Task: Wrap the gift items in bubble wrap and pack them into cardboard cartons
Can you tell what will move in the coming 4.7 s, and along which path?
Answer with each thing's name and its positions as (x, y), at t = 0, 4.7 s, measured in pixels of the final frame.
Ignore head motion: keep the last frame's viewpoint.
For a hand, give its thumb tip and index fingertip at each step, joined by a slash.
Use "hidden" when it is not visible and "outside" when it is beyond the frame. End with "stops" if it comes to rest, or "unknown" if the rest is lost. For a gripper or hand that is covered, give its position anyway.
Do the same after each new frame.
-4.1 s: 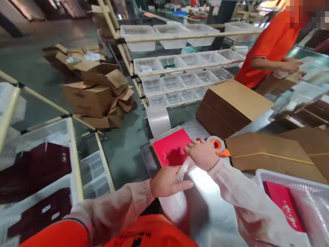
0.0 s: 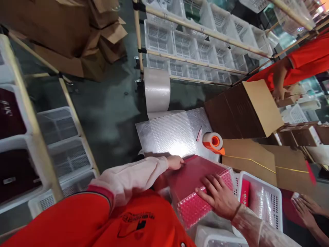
red gift box: (198, 189) (181, 189)
bubble wrap sheet: (194, 184) (174, 168)
right hand: (207, 191)/(192, 185) (194, 138)/(193, 138)

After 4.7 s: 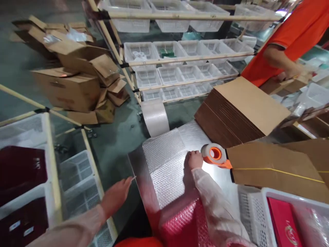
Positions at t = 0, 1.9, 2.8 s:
red gift box: (186, 225) (195, 222) (182, 208)
bubble wrap sheet: (175, 196) (197, 229) (190, 215)
right hand: (191, 154)/(191, 154) outside/(185, 234) outside/(196, 211)

